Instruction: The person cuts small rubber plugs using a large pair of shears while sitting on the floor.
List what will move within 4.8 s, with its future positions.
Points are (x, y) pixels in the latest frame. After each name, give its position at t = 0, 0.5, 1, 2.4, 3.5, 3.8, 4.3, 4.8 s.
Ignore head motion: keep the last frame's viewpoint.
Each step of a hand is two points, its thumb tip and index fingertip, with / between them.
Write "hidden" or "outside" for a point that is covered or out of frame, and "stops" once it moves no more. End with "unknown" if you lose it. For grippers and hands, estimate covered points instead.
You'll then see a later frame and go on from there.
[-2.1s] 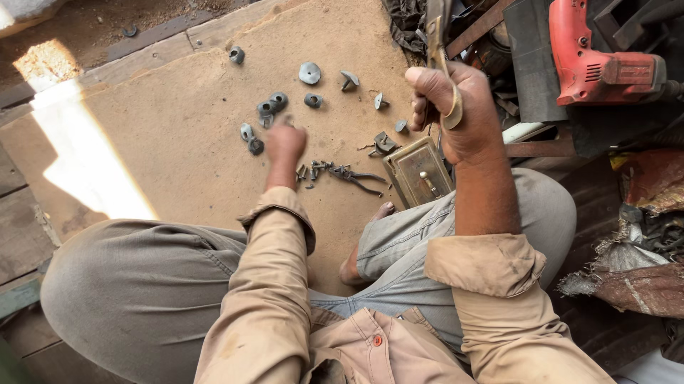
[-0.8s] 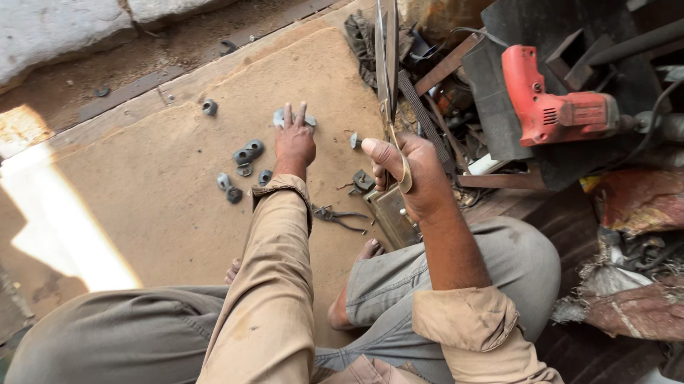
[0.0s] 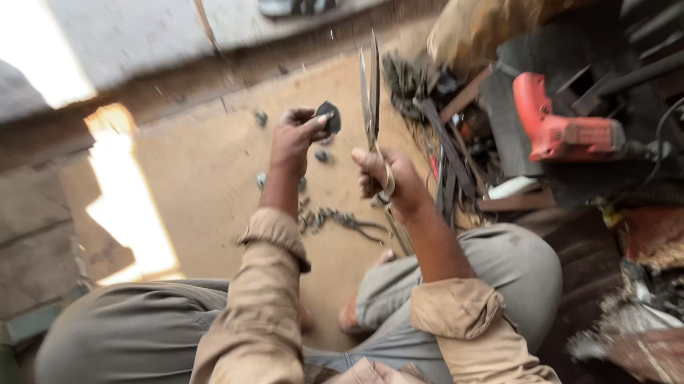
large metal shears with brass handles: (373, 139) (359, 154) (332, 177) (322, 174) (330, 189) (323, 183) stops
black rubber plug with wide flange: (328, 118) (270, 173) (253, 176) (252, 181) (268, 210) (261, 205) stops
left hand: (323, 121)/(317, 114) (286, 135)/(293, 130) (289, 137)/(290, 125) (283, 134)/(288, 136) (303, 145)/(307, 156) (293, 142)/(299, 152) (294, 144)/(305, 156) (291, 145)/(297, 155)
right hand: (361, 155)/(362, 168) (340, 194)/(351, 187) (333, 204)/(327, 209) (314, 211)/(327, 213) (320, 218)/(323, 217) (318, 221)/(327, 219) (311, 216)/(327, 213) (319, 218)/(330, 219)

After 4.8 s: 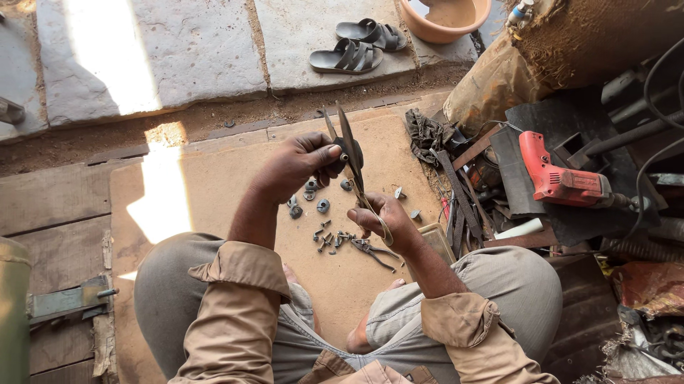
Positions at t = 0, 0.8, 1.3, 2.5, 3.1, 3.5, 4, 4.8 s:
left hand: (336, 147)/(339, 157) (346, 154)/(351, 166) (338, 147)/(338, 158) (341, 141)/(347, 152) (346, 155)/(348, 164) (338, 146)/(339, 155) (355, 153)/(350, 146) (351, 154)/(350, 138)

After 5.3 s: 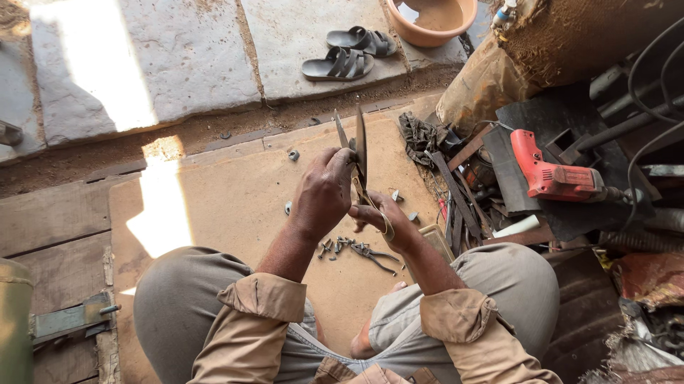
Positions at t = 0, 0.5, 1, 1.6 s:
large metal shears with brass handles: (360, 183) (354, 177) (358, 184) (344, 180)
left hand: (350, 171)/(349, 154) (343, 158)/(338, 134) (349, 169)/(346, 152) (329, 157)/(326, 148)

